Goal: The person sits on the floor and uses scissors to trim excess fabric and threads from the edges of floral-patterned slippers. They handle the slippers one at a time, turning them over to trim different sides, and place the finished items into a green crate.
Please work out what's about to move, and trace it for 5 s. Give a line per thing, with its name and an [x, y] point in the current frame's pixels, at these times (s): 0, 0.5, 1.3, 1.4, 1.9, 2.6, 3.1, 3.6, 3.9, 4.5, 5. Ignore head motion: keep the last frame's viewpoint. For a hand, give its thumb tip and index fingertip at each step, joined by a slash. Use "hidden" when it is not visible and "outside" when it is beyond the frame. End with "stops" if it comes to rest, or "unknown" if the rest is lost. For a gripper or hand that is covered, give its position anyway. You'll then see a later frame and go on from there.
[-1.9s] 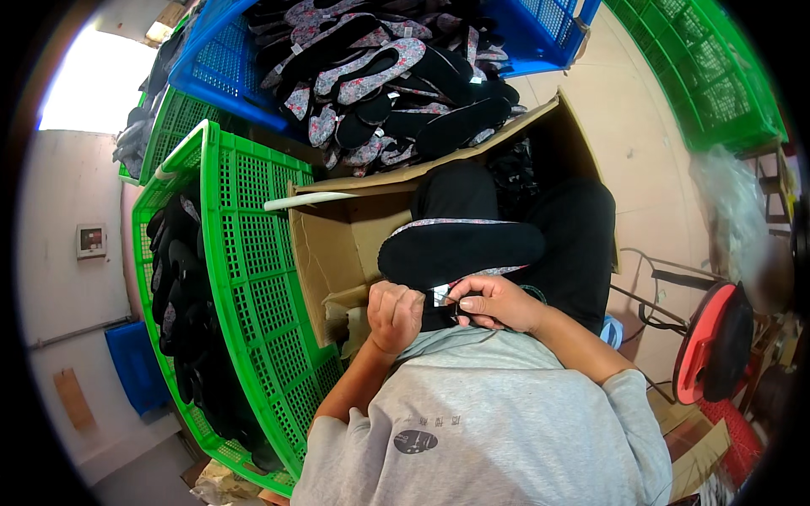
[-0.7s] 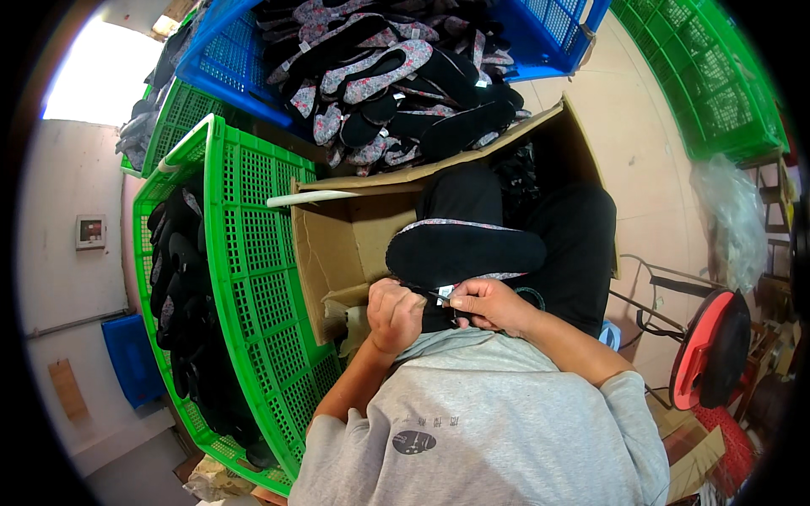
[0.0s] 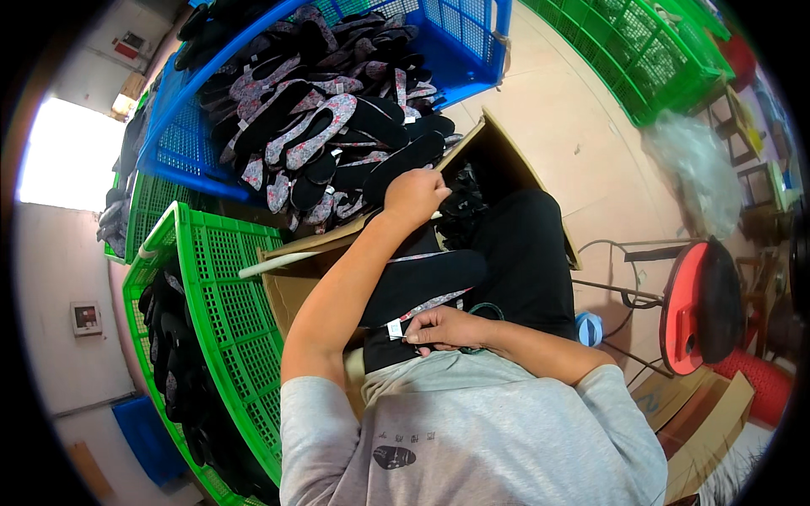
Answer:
floral slipper with black sole: [418, 285] [415, 296] [405, 311] [414, 308] [423, 312] [401, 332] [396, 327] [405, 339] [405, 337] [400, 324] [394, 322]
small dark scissors: [418, 334] [460, 300] [471, 277] [473, 279] [470, 280] [463, 280] [462, 266] [474, 262] [471, 264] [482, 254] [458, 292]
left hand: [440, 192]/[440, 190] [390, 308]/[376, 276] [391, 353]/[391, 345] [396, 333]/[394, 320] [431, 302]/[435, 281] [431, 272]/[428, 273] [444, 268]/[440, 270] [414, 300]/[413, 290] [419, 310]/[420, 295] [419, 308]/[417, 302] [428, 311]/[426, 308]
right hand: [410, 336]/[410, 344] [455, 312]/[449, 308] [456, 287]/[456, 280] [456, 289]/[458, 282] [450, 293]/[452, 283] [444, 291]/[445, 279] [440, 277]/[443, 276] [449, 269]/[452, 273] [445, 271]/[451, 276] [467, 256]/[457, 261] [466, 283]/[460, 292]

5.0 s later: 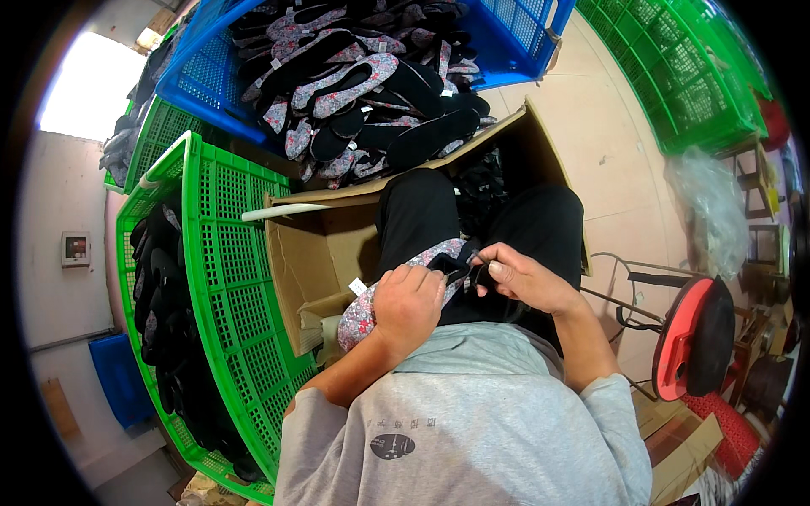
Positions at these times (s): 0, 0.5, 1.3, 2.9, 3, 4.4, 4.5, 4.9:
floral slipper with black sole: [402, 288] [401, 291] [400, 291] [399, 291] [399, 290] [419, 302] stops
small dark scissors: [478, 269] [476, 277] [469, 271] [464, 273] [464, 273] [465, 266] stops
left hand: [442, 283]/[441, 280] [448, 287]/[447, 285] [453, 289]/[451, 285] [443, 281]/[441, 281] [442, 281]/[440, 282] [433, 256]/[433, 249] stops
right hand: [490, 262]/[479, 270] [483, 280]/[483, 279] [473, 268]/[480, 273] [465, 269]/[473, 277] stops

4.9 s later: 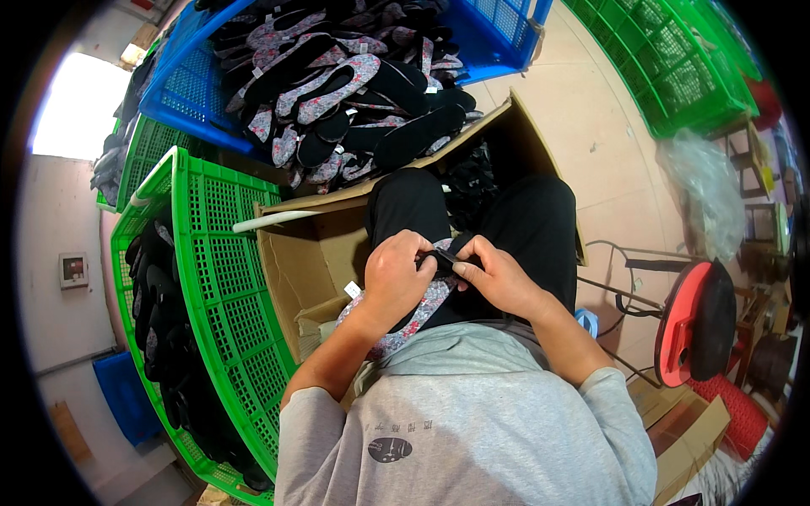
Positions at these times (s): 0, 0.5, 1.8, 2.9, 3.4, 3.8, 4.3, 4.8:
small dark scissors: [456, 262] [455, 263] [470, 235] [518, 229] [486, 262] [478, 253] stops
left hand: [429, 257]/[425, 252] [427, 256]/[424, 249] [431, 262]/[437, 249] [464, 256]/[455, 257] [468, 231]/[466, 236] [470, 225]/[467, 228] [475, 227]/[471, 229] [476, 227]/[473, 230]
right hand: [457, 265]/[465, 263] [459, 266]/[468, 263] [461, 246]/[477, 237] [500, 226]/[513, 213] [495, 257]/[490, 261] [481, 250]/[482, 261] [477, 243]/[480, 257] [479, 242]/[479, 254]

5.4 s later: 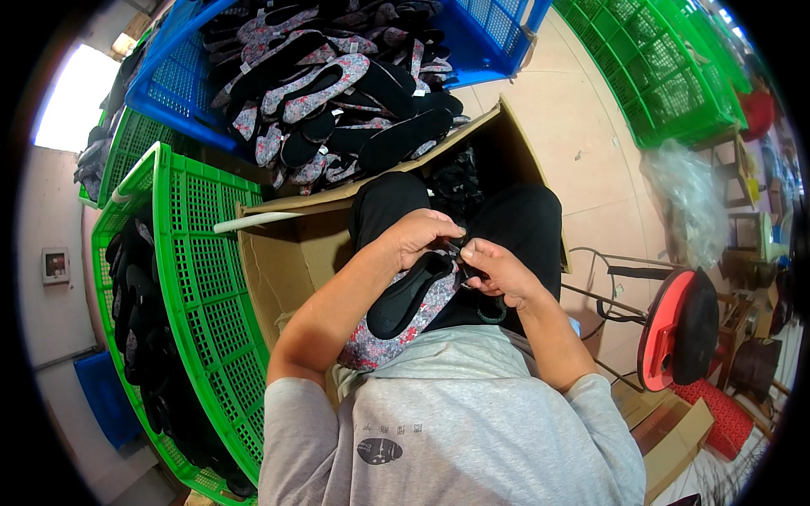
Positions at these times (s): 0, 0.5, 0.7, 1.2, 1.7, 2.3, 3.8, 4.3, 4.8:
floral slipper with black sole: [401, 302] [403, 300] [400, 308] [404, 310] [405, 309] [410, 302] [426, 288] [414, 297] [420, 295]
small dark scissors: [462, 254] [475, 266] [469, 268] [454, 275] [449, 268] [462, 253] [448, 232] [451, 251] [432, 233]
left hand: [461, 231]/[457, 235] [430, 221]/[438, 214] [425, 265]/[446, 248] [426, 259]/[438, 244] [426, 256]/[435, 242] [422, 257]/[423, 233] [407, 251]/[420, 226] [403, 271]/[411, 265] [401, 280]/[427, 269]
right hand: [465, 249]/[466, 262] [483, 263]/[473, 272] [480, 266]/[467, 272] [453, 283]/[453, 267] [447, 276]/[449, 264] [464, 252]/[461, 246] [453, 239]/[442, 226] [436, 272]/[425, 264] [412, 257]/[402, 250]

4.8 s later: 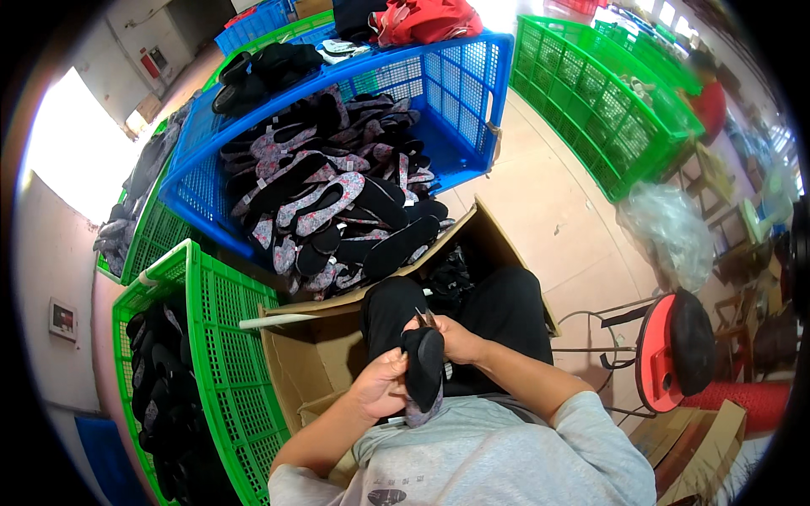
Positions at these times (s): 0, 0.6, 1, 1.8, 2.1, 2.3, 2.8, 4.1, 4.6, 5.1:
floral slipper with black sole: [423, 369] [411, 345] [422, 339] [419, 347] [420, 349] [418, 349] [404, 353] stops
small dark scissors: [428, 321] [462, 326] [459, 320] [448, 331] [448, 333] [452, 330] [443, 329] [445, 341] stops
left hand: [405, 356]/[426, 348] [397, 331]/[396, 306] [403, 310]/[394, 290] [396, 319]/[394, 310] [401, 329]/[393, 323] [389, 333]/[384, 328] [364, 333]/[359, 331] [397, 328]/[395, 319] [400, 325]/[397, 320] [386, 317]/[381, 318]
right hand: [414, 342]/[406, 337] [442, 338]/[442, 326] [440, 335]/[447, 326] [434, 340]/[442, 336] [435, 340]/[443, 337] [441, 338]/[447, 336] [428, 338]/[432, 336] [430, 344]/[438, 344] stops

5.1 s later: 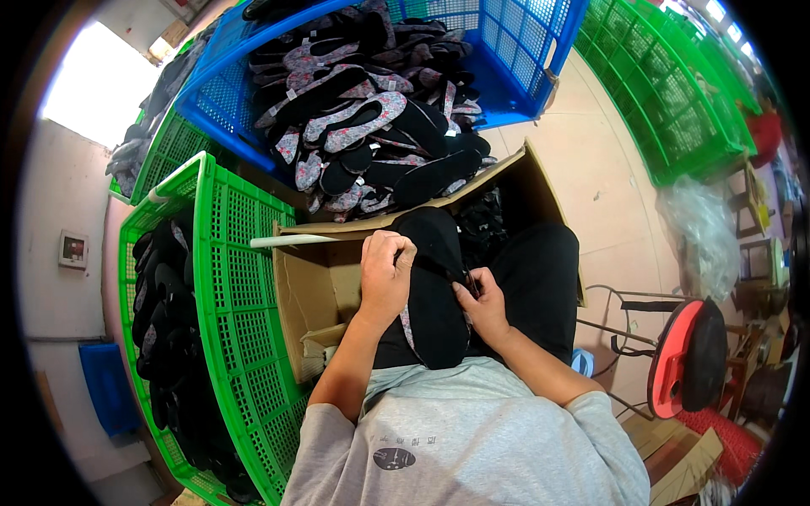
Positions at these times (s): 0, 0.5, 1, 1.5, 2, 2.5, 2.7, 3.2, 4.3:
small dark scissors: [472, 286] [472, 276] [462, 258] [450, 260] [447, 259] [474, 262] [474, 282] [474, 278] [485, 282]
left hand: [416, 250]/[411, 250] [428, 260]/[427, 252] [426, 250]/[423, 250] [425, 250]/[423, 250] [427, 248]/[424, 249] [434, 224]/[431, 223] [456, 207]/[460, 202] [400, 259]/[394, 243] [399, 298]/[404, 285]
right hand: [454, 287]/[466, 287] [457, 283]/[468, 267] [458, 269]/[461, 247] [448, 269]/[455, 258] [445, 267]/[452, 257] [459, 268]/[465, 256] [454, 289]/[462, 279] [454, 291]/[460, 280] [467, 285]/[471, 277]

